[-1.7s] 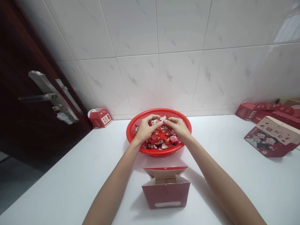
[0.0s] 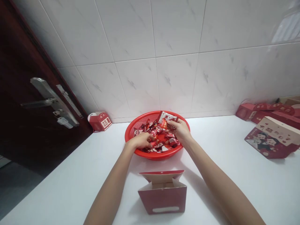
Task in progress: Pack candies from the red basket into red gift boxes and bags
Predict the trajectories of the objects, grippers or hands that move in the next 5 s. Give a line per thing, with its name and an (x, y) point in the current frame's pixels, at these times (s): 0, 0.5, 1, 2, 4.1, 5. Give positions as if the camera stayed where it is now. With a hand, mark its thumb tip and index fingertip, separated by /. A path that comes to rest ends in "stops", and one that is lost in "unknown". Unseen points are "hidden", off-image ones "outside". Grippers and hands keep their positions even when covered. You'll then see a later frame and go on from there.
handful of candies with white-and-red packet: (167, 121) (168, 119) (163, 123) (167, 121) (172, 111) (171, 118)
left hand: (152, 147)/(155, 143) (152, 144)/(156, 142) (163, 126)/(161, 119) (151, 138)/(154, 131) (154, 140)/(150, 127) unknown
right hand: (166, 121)/(169, 121) (167, 121)/(170, 120) (162, 124)/(164, 123) (165, 123)/(168, 123) (169, 113)/(172, 111) (167, 118)/(170, 118)

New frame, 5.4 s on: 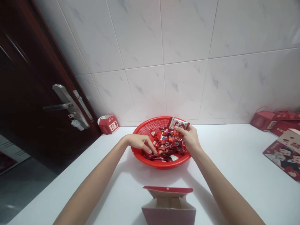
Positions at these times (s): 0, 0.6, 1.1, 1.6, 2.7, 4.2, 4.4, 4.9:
red paper gift bag with window: (169, 208) (169, 208) (169, 208) (169, 208) (166, 194) (168, 200) stops
handful of candies with white-and-red packet: (179, 126) (178, 126) (178, 126) (178, 125) (178, 121) (174, 176) (179, 178) (177, 176)
left hand: (152, 155)/(158, 154) (155, 151)/(163, 140) (170, 158)/(178, 149) (162, 132)/(163, 129) (160, 184)/(166, 157) (168, 202)/(169, 187) (168, 203)/(172, 183) (165, 201)/(177, 179)
right hand: (174, 126)/(177, 124) (173, 127)/(177, 126) (174, 126)/(177, 126) (174, 126)/(177, 124) (176, 125)/(177, 121) (183, 186)/(183, 182) (185, 187)/(179, 187) (173, 177)/(169, 177)

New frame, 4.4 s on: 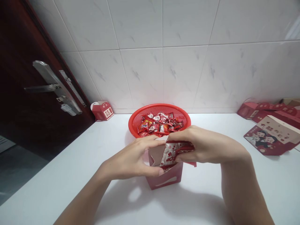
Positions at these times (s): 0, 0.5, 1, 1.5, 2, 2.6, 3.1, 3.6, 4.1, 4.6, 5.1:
red paper gift bag with window: (164, 172) (165, 172) (165, 172) (167, 165) (161, 159) (167, 147) (172, 159) (175, 165) (178, 174) (256, 131) (259, 136)
handful of candies with white-and-red packet: (174, 153) (173, 150) (164, 165) hidden hidden hidden hidden hidden hidden hidden hidden
left hand: (165, 170)/(168, 156) (162, 169)/(173, 153) (160, 168)/(168, 160) (164, 158)/(171, 143) (150, 140)/(161, 137) (153, 129)/(150, 110) (164, 142)/(164, 129) (165, 146)/(169, 141) (168, 152)/(171, 149) (158, 136)/(160, 133) (160, 137)/(162, 138)
right hand: (179, 157)/(175, 157) (170, 149)/(167, 148) (165, 146)/(162, 155) (172, 136)/(169, 136) (172, 144)/(164, 130) (176, 136)/(170, 128) (183, 147)/(178, 142) (188, 148)/(183, 141) (188, 149)/(184, 148) (279, 125)/(277, 124) (274, 132)/(273, 130)

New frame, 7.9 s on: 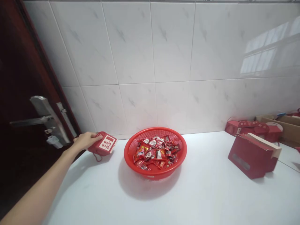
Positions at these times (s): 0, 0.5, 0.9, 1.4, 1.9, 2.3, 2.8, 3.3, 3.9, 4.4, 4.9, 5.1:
small red gift box with cord handle: (102, 144) outside outside (174, 220) (169, 215) (164, 218) (155, 218) stops
handful of red wrapped candies: hidden hidden hidden hidden hidden hidden hidden hidden (166, 150) (165, 143) stops
left hand: (103, 137)/(98, 139) (120, 199)/(102, 216) (179, 213)/(176, 224) (175, 194)/(181, 201) outside/(174, 198) outside/(165, 205) (149, 174)/(153, 167) (147, 163)/(150, 162) (155, 171)/(155, 159) (163, 168)/(158, 153) (156, 165)/(163, 158) (158, 158)/(165, 155)

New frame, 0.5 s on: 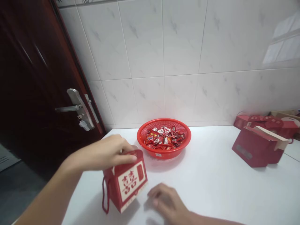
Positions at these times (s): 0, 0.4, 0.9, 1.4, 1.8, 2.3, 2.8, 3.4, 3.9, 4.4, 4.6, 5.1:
small red gift box with cord handle: (126, 179) (176, 187) (176, 180) (172, 179) (168, 182) (161, 182) stops
handful of red wrapped candies: hidden hidden hidden hidden hidden hidden hidden (172, 137) (171, 131) (171, 132) (172, 132) (168, 128)
left hand: (138, 159)/(126, 167) (179, 176)/(177, 184) (177, 162)/(182, 168) (161, 189)/(176, 168) (160, 203)/(169, 173) (157, 148)/(161, 145) (155, 144)/(158, 144) (162, 152)/(162, 143) (169, 151)/(165, 139) (163, 148)/(169, 144) (165, 143)/(171, 141) (169, 131)/(169, 130)
right hand: (158, 185)/(153, 184) (189, 156)/(183, 157) (185, 176)/(178, 167) (184, 166)/(179, 160) (180, 166)/(177, 165) (184, 152)/(180, 151) (173, 133)/(171, 131) (175, 146)/(171, 139) (172, 134)/(168, 130) (173, 135)/(171, 131) (173, 134)/(171, 132) (170, 131)/(168, 126)

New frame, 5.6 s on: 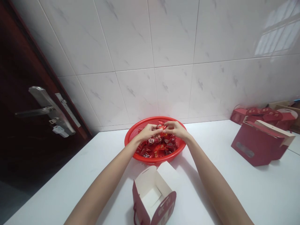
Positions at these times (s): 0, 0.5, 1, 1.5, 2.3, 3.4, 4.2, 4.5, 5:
handful of red wrapped candies: (162, 128) (163, 128) (165, 126) (165, 127) (167, 126) (167, 126) (167, 126) (168, 125) (170, 124)
left hand: (165, 129)/(161, 134) (163, 126)/(158, 133) (162, 126)/(159, 133) (166, 129)/(165, 128) (154, 129)/(160, 127) (161, 124)/(157, 128) (165, 125)/(162, 128) (157, 118)/(157, 122) (156, 132)/(156, 129)
right hand: (161, 132)/(162, 127) (162, 130)/(165, 128) (163, 128)/(167, 126) (163, 129)/(164, 126) (165, 123)/(168, 124) (165, 125)/(167, 124) (163, 129)/(163, 126) (164, 128)/(165, 124) (166, 125)/(168, 122)

